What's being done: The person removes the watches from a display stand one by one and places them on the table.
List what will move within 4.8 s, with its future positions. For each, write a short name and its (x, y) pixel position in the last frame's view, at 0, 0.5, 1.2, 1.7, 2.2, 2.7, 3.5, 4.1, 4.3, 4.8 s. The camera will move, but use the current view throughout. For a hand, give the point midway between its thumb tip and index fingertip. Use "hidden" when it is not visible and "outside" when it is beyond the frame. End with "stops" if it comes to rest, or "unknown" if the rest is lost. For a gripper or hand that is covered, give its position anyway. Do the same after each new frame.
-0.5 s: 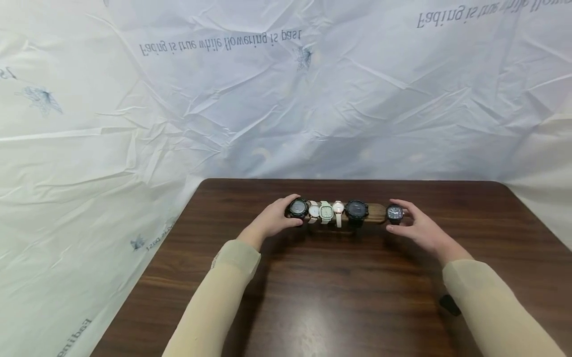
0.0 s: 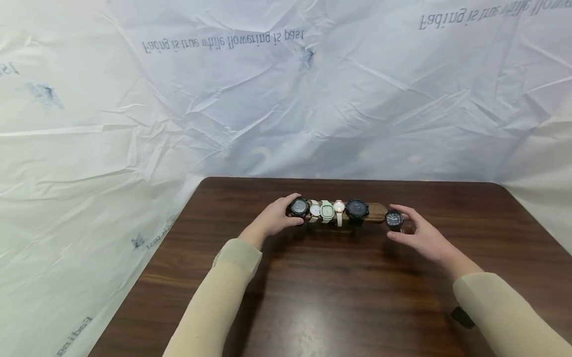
small black analog watch: (393, 219) (378, 230) (354, 235) (338, 237) (323, 242) (311, 245) (296, 256) stops
right hand: (395, 219) (378, 229) (356, 235) (338, 236) (324, 242) (312, 246) (296, 257) (295, 263) stops

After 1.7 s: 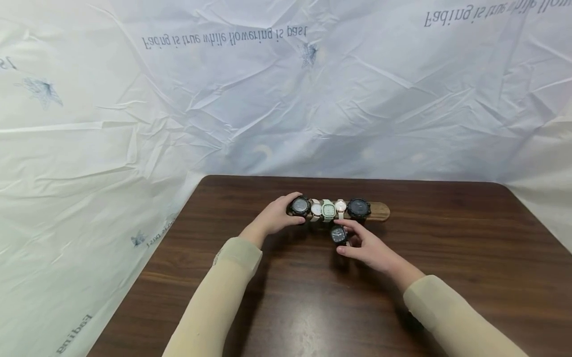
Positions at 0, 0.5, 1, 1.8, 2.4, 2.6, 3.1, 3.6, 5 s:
small black analog watch: (340, 236) (325, 241) (312, 245) (298, 255) (298, 258) stops
right hand: (340, 235) (326, 241) (314, 245) (297, 256) (296, 262) (299, 263) (297, 262) (295, 262) (327, 251)

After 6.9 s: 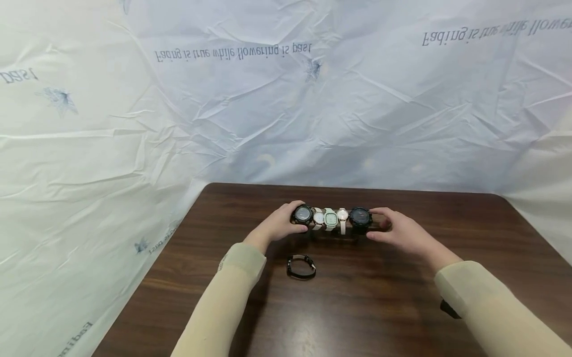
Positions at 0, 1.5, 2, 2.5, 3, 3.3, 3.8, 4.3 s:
large black digital watch: (360, 217) (360, 217) (365, 218) (372, 218) (378, 219) stops
right hand: (374, 223) (361, 217) (367, 218) (373, 219) (379, 219) stops

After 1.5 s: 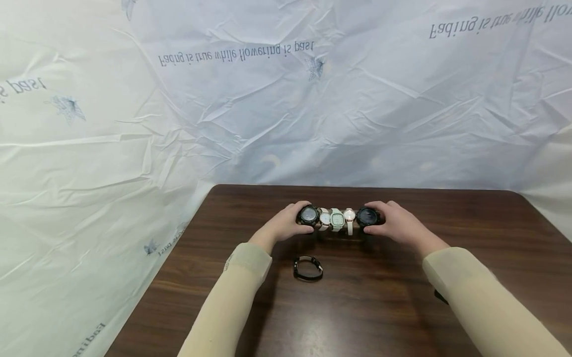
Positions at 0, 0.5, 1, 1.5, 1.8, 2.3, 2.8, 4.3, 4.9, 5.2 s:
large black digital watch: (367, 217) (372, 218) (379, 219) (386, 219) (388, 219) (387, 218) (388, 219) (409, 228) (405, 235) (396, 243)
right hand: (368, 218) (374, 219) (381, 219) (387, 220) (390, 219) (390, 219) (389, 220) (410, 229) (406, 238) (395, 246)

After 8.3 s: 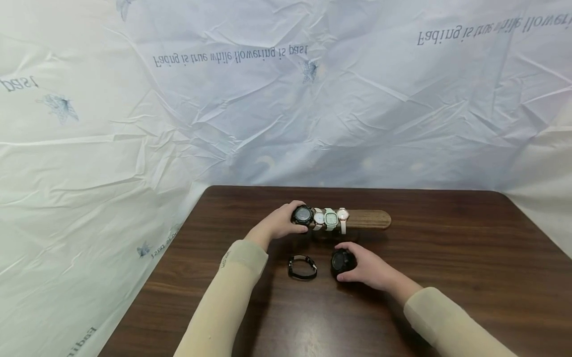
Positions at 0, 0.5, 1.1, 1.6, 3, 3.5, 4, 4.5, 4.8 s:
right hand: (339, 263) (336, 266) (335, 268) (334, 268) (348, 233) (351, 221) (345, 216) stops

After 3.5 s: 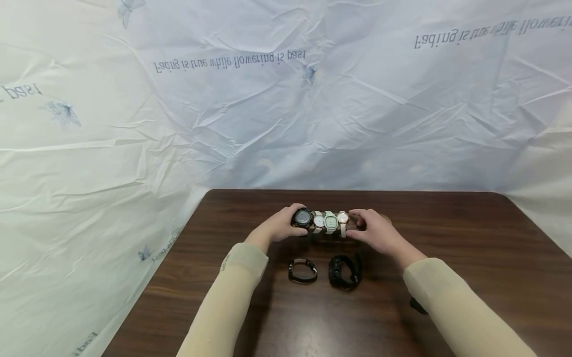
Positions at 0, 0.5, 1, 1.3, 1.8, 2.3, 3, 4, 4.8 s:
rose gold watch with pale pink strap: (342, 217) (341, 217) (342, 217) (342, 218) (342, 216) (345, 217) (354, 218) (378, 218) (384, 219)
right hand: (350, 223) (344, 218) (342, 219) (343, 219) (342, 219) (344, 220) (354, 220) (378, 221) (385, 220)

